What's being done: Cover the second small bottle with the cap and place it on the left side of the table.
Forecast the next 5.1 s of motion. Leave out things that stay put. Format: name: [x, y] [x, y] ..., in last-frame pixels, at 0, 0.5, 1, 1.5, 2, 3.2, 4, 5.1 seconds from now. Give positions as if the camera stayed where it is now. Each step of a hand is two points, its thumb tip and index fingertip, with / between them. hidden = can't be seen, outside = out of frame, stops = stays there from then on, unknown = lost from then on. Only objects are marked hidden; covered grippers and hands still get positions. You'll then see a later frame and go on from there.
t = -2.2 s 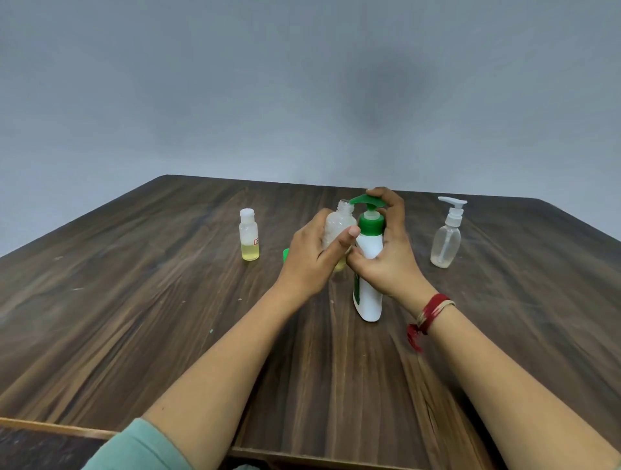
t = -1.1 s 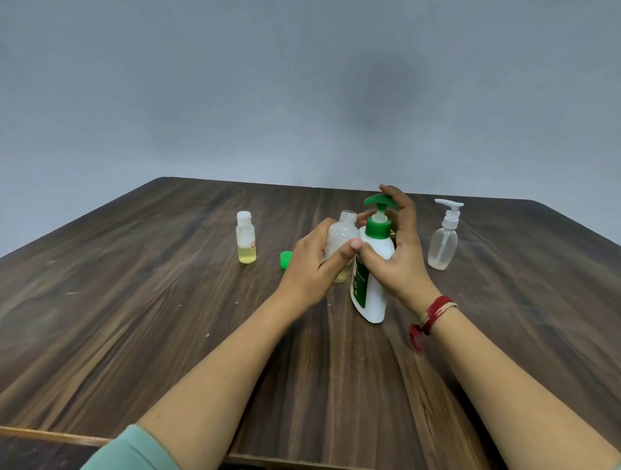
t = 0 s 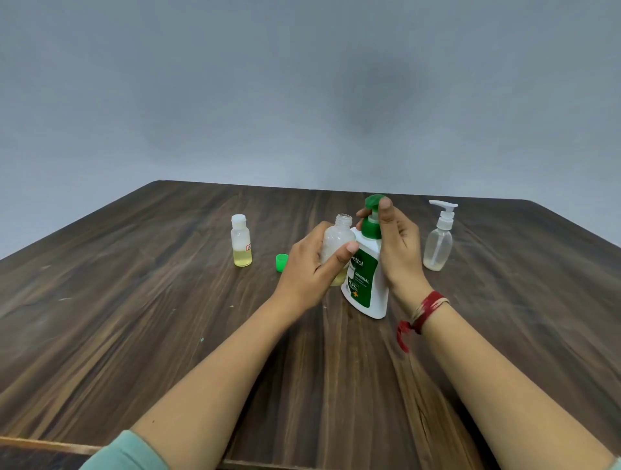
right hand: [381, 196]/[355, 211] [374, 198]/[357, 218] [370, 199]/[361, 206] [378, 208]/[377, 191] [370, 214]/[370, 190] [339, 254]/[360, 189] stops

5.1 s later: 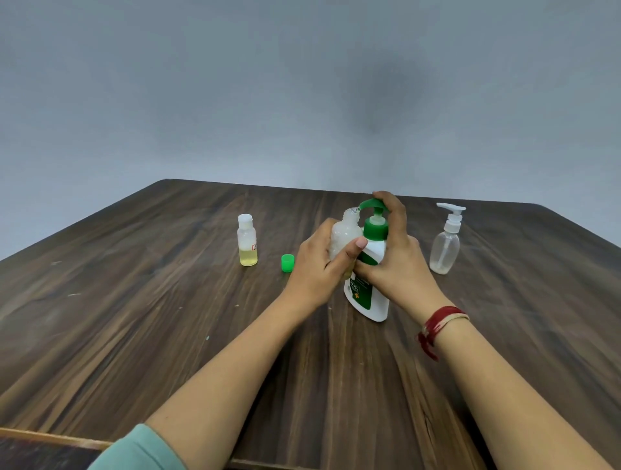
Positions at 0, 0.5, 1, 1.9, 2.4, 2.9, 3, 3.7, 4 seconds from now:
small wide translucent bottle: [344, 241] [343, 243] [343, 242] [331, 241] stops
left hand: [362, 236]/[351, 238] [359, 237]/[348, 241] [360, 237]/[351, 240] [343, 224]/[323, 192] [345, 228]/[337, 207] [354, 237]/[331, 202] [356, 240]/[335, 212] [353, 235]/[335, 227] [352, 234]/[335, 228]
right hand: [347, 257]/[370, 193] [345, 257]/[363, 194] [345, 257]/[368, 194] [354, 258]/[384, 196] [352, 260]/[371, 211] [351, 242]/[375, 193] [348, 245]/[375, 191] [340, 252]/[363, 196] [341, 250]/[367, 196]

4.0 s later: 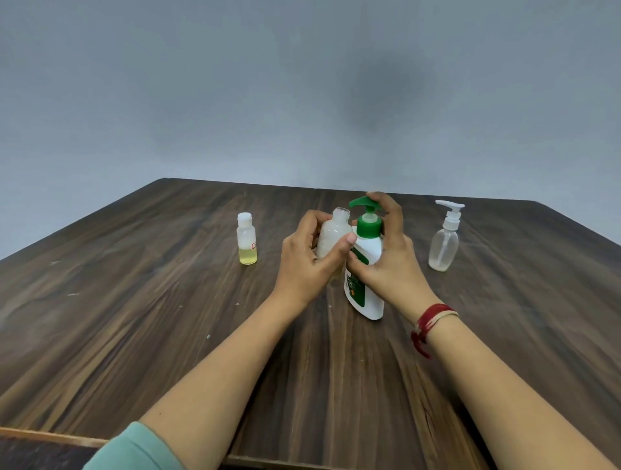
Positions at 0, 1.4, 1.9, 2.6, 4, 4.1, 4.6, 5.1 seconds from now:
white Dettol bottle with green pump: [366, 268] [388, 260] [362, 261] stops
small wide translucent bottle: [334, 242] [262, 227] [251, 231] [253, 232] [266, 236] [267, 236] [277, 239] [280, 241]
small green cap: [286, 261] [286, 261] [286, 261] [283, 252] [277, 190] [279, 195] [281, 209] [283, 208]
left hand: [352, 232]/[335, 226] [275, 212]/[263, 213] [265, 217]/[251, 216] [271, 222]/[252, 215] [287, 229]/[269, 216] [288, 229]/[268, 215] [296, 234]/[276, 217] [301, 237]/[280, 219]
right hand: [341, 248]/[367, 193] [373, 230]/[403, 183] [298, 234]/[296, 214] [276, 258]/[278, 243] [283, 188]/[269, 176] [282, 192]/[270, 182] [270, 204]/[284, 200] [280, 217]/[270, 204]

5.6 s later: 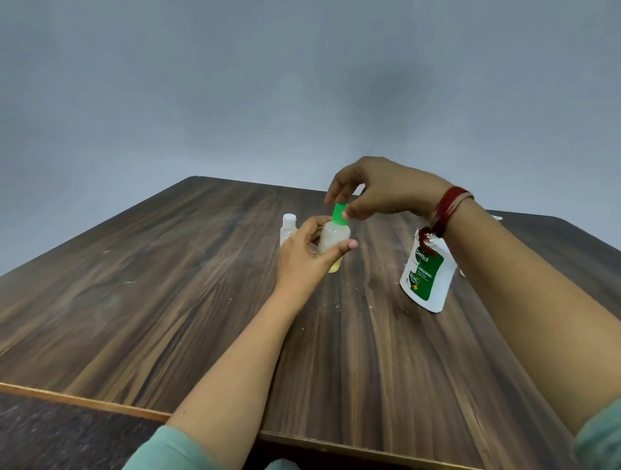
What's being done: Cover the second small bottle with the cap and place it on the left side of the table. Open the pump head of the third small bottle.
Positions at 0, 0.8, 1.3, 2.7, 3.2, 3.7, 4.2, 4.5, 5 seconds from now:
small wide translucent bottle: [334, 243] [333, 242] [335, 244] [324, 243] [315, 247] [319, 255] stops
small green cap: [341, 214] [338, 213] [342, 217] [329, 214] [320, 221] [320, 232] stops
small clear oval dispenser bottle: [478, 258] [478, 258] [478, 258] [478, 258] [478, 258] [478, 258] [478, 258] [478, 258] [522, 214]
white pump head with dip tube: [492, 226] [492, 226] [492, 226] [492, 226] [492, 226] [492, 226] [492, 226] [492, 226] [562, 178]
left hand: [352, 240]/[333, 222] [350, 238]/[331, 222] [355, 241]/[337, 224] [339, 235]/[325, 225] [333, 239]/[313, 230] [333, 250]/[312, 235] [319, 228]/[318, 209] [310, 226]/[314, 207] [326, 220]/[307, 199]
right hand: [342, 216]/[328, 204] [332, 222]/[314, 189] [344, 227]/[324, 212] [320, 215]/[325, 200] [325, 208]/[335, 190] [344, 228]/[352, 205] [535, 134]/[561, 108] [481, 236]/[515, 225] [503, 210]/[530, 198]

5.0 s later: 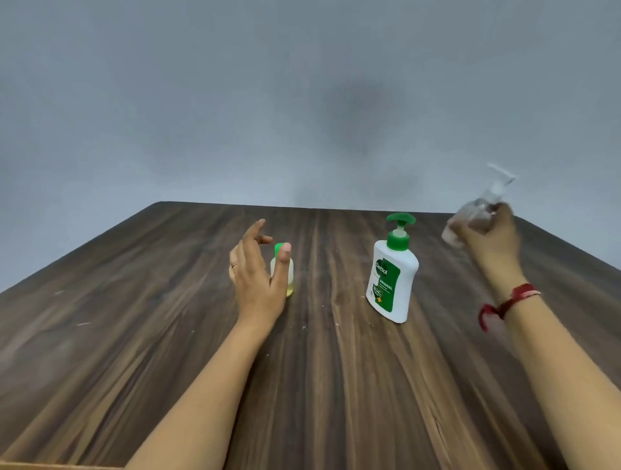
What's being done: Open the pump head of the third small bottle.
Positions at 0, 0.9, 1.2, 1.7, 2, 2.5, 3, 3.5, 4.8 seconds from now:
small clear oval dispenser bottle: [468, 222] [307, 277] [306, 285] [333, 302] [335, 296] [332, 295] [332, 295] [332, 295] [309, 279]
white pump head with dip tube: [497, 187] [310, 244] [305, 245] [339, 271] [338, 265] [334, 262] [334, 262] [334, 262] [313, 244]
left hand: [281, 244]/[264, 223] [319, 263]/[315, 255] [318, 265]/[312, 266] [352, 294]/[336, 287] [349, 288]/[336, 275] [334, 271]/[314, 262] [289, 273]/[273, 265] [281, 270]/[249, 252] [323, 266]/[311, 271]
right hand: [452, 219]/[476, 205] [305, 290]/[314, 261] [397, 207]/[415, 189] [375, 238]/[416, 211] [376, 245]/[401, 228] [374, 252]/[392, 238] [373, 257]/[393, 239] [370, 260]/[400, 229] [359, 241]/[377, 223]

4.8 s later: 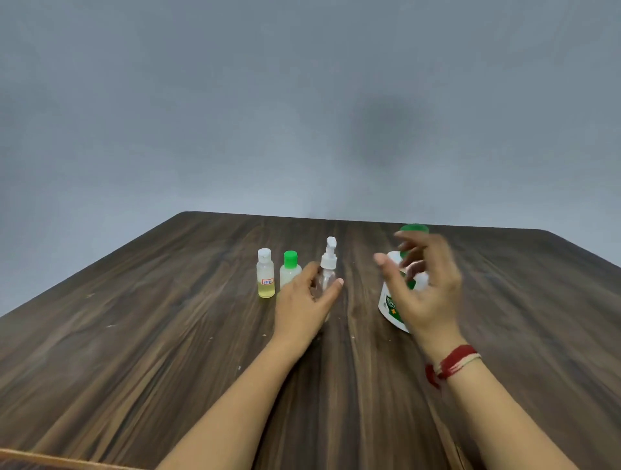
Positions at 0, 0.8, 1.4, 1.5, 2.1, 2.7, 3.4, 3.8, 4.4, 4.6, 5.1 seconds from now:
small clear oval dispenser bottle: [325, 291] [328, 297] [329, 293] [328, 294] [332, 299] [336, 292] [333, 287] [321, 278] [334, 278] [331, 278] [327, 280]
white pump head with dip tube: [330, 256] [345, 259] [336, 256] [336, 255] [359, 247] [396, 220] [408, 221] [410, 229] [355, 271] [328, 269] [306, 268]
left hand: [339, 278]/[327, 282] [345, 288]/[324, 305] [344, 281]/[328, 297] [343, 281]/[329, 298] [352, 291]/[339, 296] [357, 290]/[344, 289] [353, 285]/[337, 279] [336, 271]/[327, 270] [346, 266]/[349, 254] [342, 264]/[345, 259] [332, 262]/[337, 263]
right hand: [376, 254]/[395, 236] [331, 265]/[337, 263] [345, 255]/[357, 235] [337, 257]/[357, 234] [352, 254]/[374, 223] [388, 223]/[424, 196] [398, 222]/[433, 203] [399, 225]/[418, 212] [343, 267]/[351, 264] [338, 274]/[347, 267] [387, 237]/[393, 225]

